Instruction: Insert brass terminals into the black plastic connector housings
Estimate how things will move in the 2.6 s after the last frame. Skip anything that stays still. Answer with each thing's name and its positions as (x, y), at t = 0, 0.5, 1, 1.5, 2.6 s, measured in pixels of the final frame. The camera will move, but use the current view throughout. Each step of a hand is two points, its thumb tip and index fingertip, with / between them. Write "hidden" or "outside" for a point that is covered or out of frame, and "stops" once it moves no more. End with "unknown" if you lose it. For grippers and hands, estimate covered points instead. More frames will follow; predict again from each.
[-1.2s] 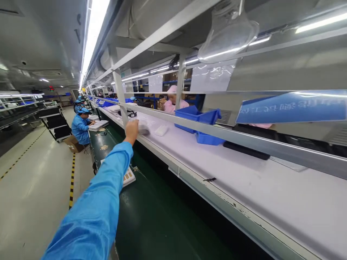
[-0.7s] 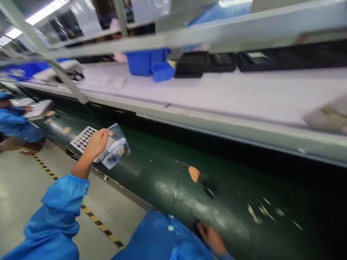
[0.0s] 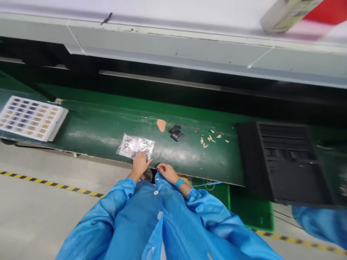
large clear plastic bag of parts: (136, 147) (140, 143) (156, 154) (157, 155) (141, 143)
stack of white foam trays: (31, 118) (31, 118) (31, 118) (31, 118) (38, 125)
left hand: (149, 159)/(147, 155) (153, 153)/(154, 155) (159, 156)/(160, 160) (155, 158)/(157, 161) (63, 137)/(52, 135)
right hand: (155, 167)/(156, 166) (156, 152)/(157, 155) (159, 154)/(162, 159) (163, 151)/(165, 155) unknown

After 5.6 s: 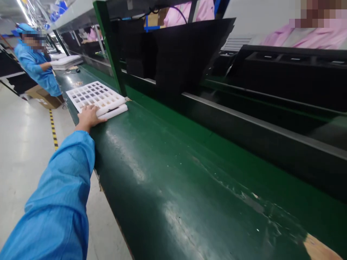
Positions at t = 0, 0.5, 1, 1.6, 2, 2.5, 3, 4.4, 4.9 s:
stack of white foam trays: (97, 100) (106, 115) (161, 162) (142, 155) (139, 140) (188, 160) (208, 168) stops
left hand: (105, 119)/(99, 111) (110, 142)/(110, 131) (143, 238)/(155, 221) (135, 240)/(137, 208) (140, 134)/(124, 139) (247, 144)/(221, 120) unknown

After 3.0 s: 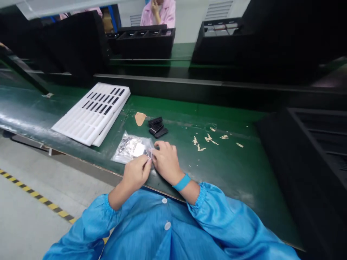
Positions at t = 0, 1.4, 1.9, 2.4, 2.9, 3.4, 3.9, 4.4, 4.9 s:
small clear zip bag: hidden (168, 128) (210, 117) (183, 134) (190, 129) (194, 129) (192, 132) (192, 132) (190, 128)
bunch of small brass terminals: hidden (164, 130) (209, 122) (180, 138) (187, 133) (193, 129) (191, 130) (192, 132) (196, 127)
left hand: (148, 161)/(148, 168) (123, 129)/(127, 135) unknown
right hand: (152, 155)/(150, 154) (189, 115)/(189, 118) (214, 109)/(208, 115) (194, 126)/(192, 133) (190, 133)/(187, 136) (190, 137)/(186, 140) (182, 140)/(189, 144) (196, 132)/(201, 143) (204, 122)/(193, 129)

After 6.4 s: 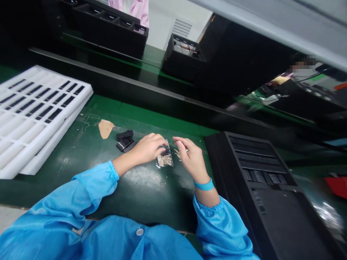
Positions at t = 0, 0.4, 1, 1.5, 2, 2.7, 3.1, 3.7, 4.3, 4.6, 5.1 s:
small clear zip bag: (165, 156) (173, 154) (163, 145) (170, 143) (167, 151) (168, 150) (168, 146) (166, 152) (168, 149) (167, 149) (168, 152)
bunch of small brass terminals: (164, 160) (173, 155) (164, 146) (171, 145) (169, 153) (169, 155) (169, 152) (167, 155) (170, 154) (168, 154) (169, 159)
left hand: (162, 149)/(169, 148) (169, 150)/(169, 154) (164, 135)/(166, 139) (167, 133)/(170, 134) (168, 139)/(167, 138) (169, 138)/(166, 138) (168, 137)/(169, 138) (167, 140)/(166, 139) (169, 141)/(170, 141) (166, 142)/(162, 143) (168, 140)/(165, 143)
right hand: (181, 141)/(175, 139) (172, 159)/(172, 151) (175, 141)/(172, 141) (184, 139)/(182, 135) (174, 144)/(173, 142) (178, 144)/(177, 146) (178, 143)/(175, 145) (167, 147)/(168, 149) (177, 145)/(171, 144) (176, 143)/(174, 145) (180, 144)/(178, 147)

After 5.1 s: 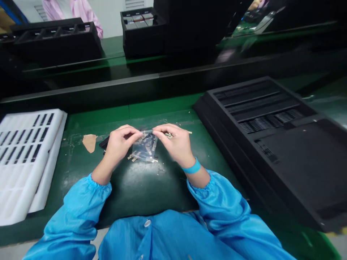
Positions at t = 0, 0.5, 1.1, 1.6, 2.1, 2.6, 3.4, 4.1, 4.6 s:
small clear zip bag: (146, 146) (147, 145) (145, 137) (146, 139) (152, 138) (152, 134) (153, 136) (158, 136) (152, 140)
left hand: (142, 134)/(141, 137) (144, 135)/(144, 133) (138, 130)/(139, 124) (140, 133)/(139, 133) (142, 136)/(142, 124) (143, 140)/(144, 138) (143, 134)/(141, 134) (149, 140)/(142, 137) (152, 139)/(152, 137)
right hand: (154, 133)/(154, 136) (154, 133)/(155, 136) (152, 140)/(152, 142) (151, 145)/(155, 145) (162, 132)/(155, 133) (163, 131)/(160, 132) (163, 131)/(162, 132) (167, 130)/(172, 132) (158, 135)/(160, 137)

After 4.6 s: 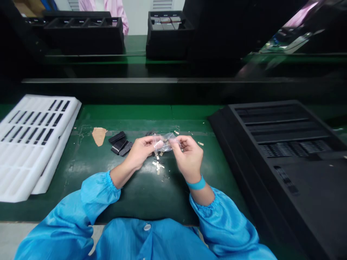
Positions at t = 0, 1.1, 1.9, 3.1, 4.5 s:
small clear zip bag: (165, 143) (165, 143) (174, 140) hidden hidden
bunch of small brass terminals: (157, 159) (157, 159) (157, 159) (157, 159) (161, 147)
left hand: (167, 143)/(165, 140) (164, 140)/(162, 143) (162, 145)/(160, 143) (173, 204)/(168, 199) (154, 154)/(151, 156)
right hand: (172, 140)/(173, 142) (178, 142)/(171, 143) (189, 139)/(183, 136) (285, 252)/(282, 248) (163, 165)/(163, 155)

